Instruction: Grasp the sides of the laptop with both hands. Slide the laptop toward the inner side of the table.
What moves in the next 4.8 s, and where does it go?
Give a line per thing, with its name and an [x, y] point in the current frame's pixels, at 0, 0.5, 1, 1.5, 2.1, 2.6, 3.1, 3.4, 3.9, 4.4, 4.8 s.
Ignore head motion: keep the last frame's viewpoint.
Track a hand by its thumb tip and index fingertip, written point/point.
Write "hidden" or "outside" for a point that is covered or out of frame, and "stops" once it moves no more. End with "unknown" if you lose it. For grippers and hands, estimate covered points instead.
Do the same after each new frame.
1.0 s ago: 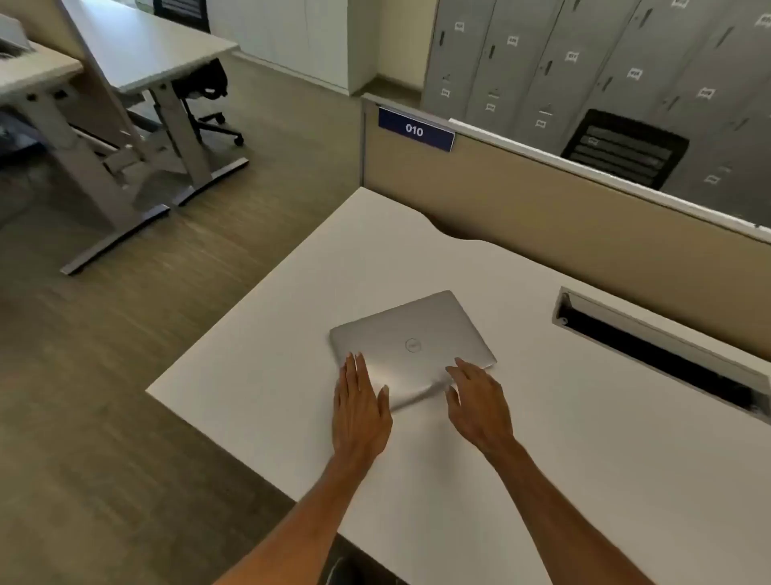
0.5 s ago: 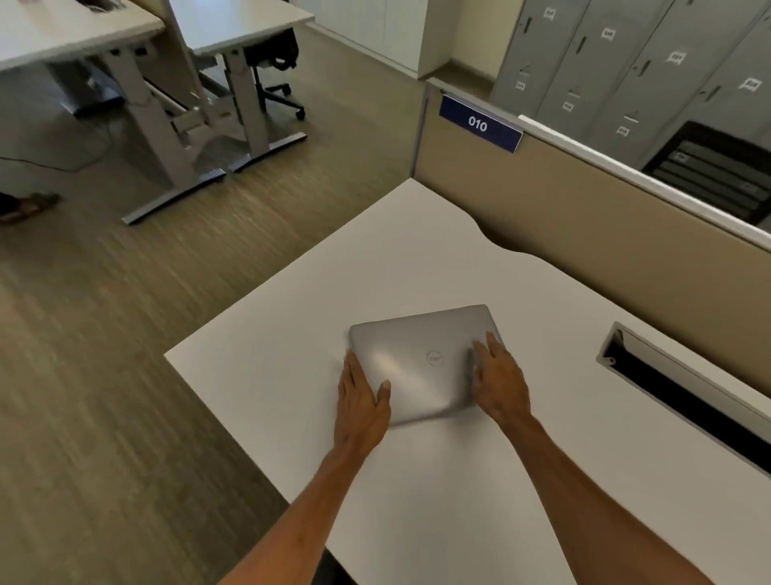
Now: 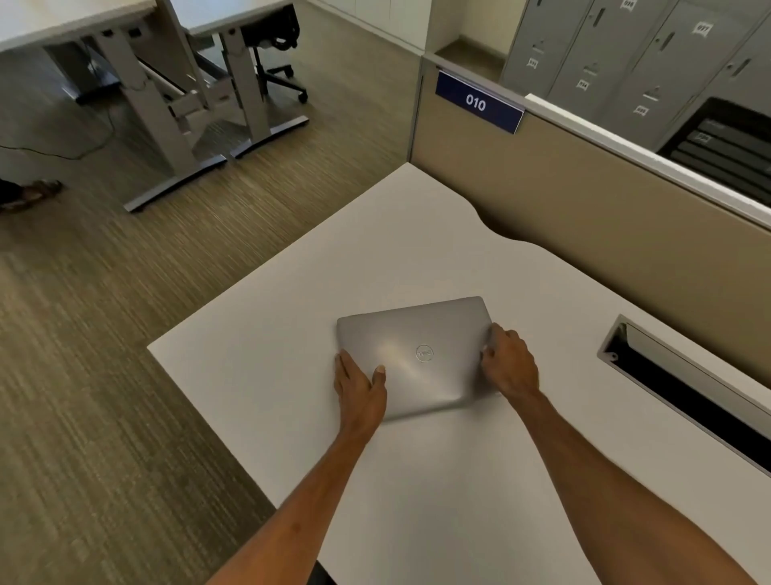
silver Dell laptop: [423, 355] [422, 355] [424, 362] [449, 390] [533, 467] [580, 530] [582, 543] stops
left hand: [377, 367]/[338, 351] [357, 358]/[348, 354] [365, 353]/[352, 357] [388, 379]/[375, 380] [468, 447]/[444, 437] [512, 497]/[482, 482] [512, 511]/[484, 497] [506, 512]/[479, 494] [498, 537]/[464, 489] [513, 535]/[474, 494] [510, 520]/[483, 492]
right hand: [488, 350]/[492, 336] [482, 346]/[495, 343] [490, 354]/[499, 345] [526, 387]/[532, 377] [619, 473]/[626, 461] [671, 549]/[673, 534] [675, 563]/[675, 544] [672, 559]/[674, 542] [662, 568]/[683, 541] [669, 557]/[683, 531] [666, 565]/[666, 552]

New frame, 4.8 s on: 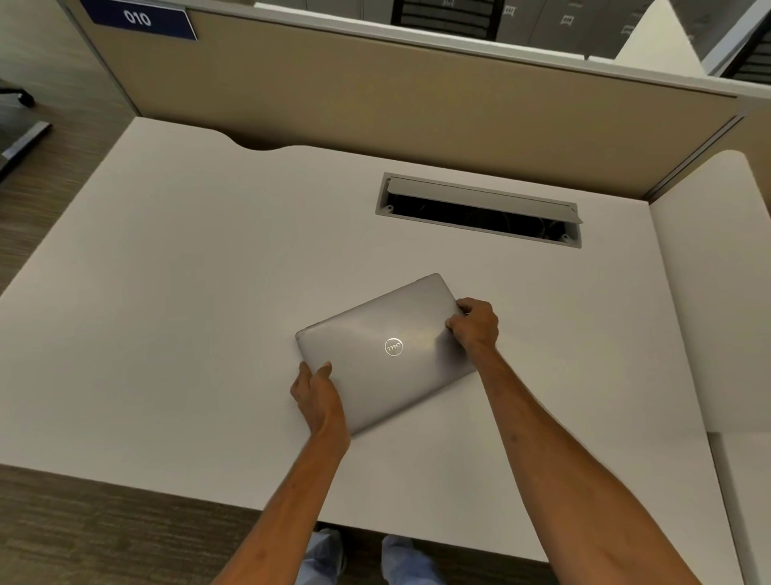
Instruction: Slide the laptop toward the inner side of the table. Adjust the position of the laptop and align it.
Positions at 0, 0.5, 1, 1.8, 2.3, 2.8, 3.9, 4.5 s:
silver Dell laptop: [393, 349] [394, 353] [400, 366] stops
left hand: [326, 365]/[317, 362] [326, 355]/[328, 354] [327, 351]/[327, 357] [314, 350]/[324, 347] [314, 353]/[332, 337] [318, 355]/[326, 345] [326, 366]/[316, 333] [359, 344]/[357, 308]
right hand: [451, 329]/[453, 321] [462, 341]/[464, 334] [476, 369]/[476, 361] [490, 388]/[489, 374] [475, 375]/[480, 376] [477, 377]/[480, 381] [480, 386]/[485, 371] [451, 361]/[457, 329]

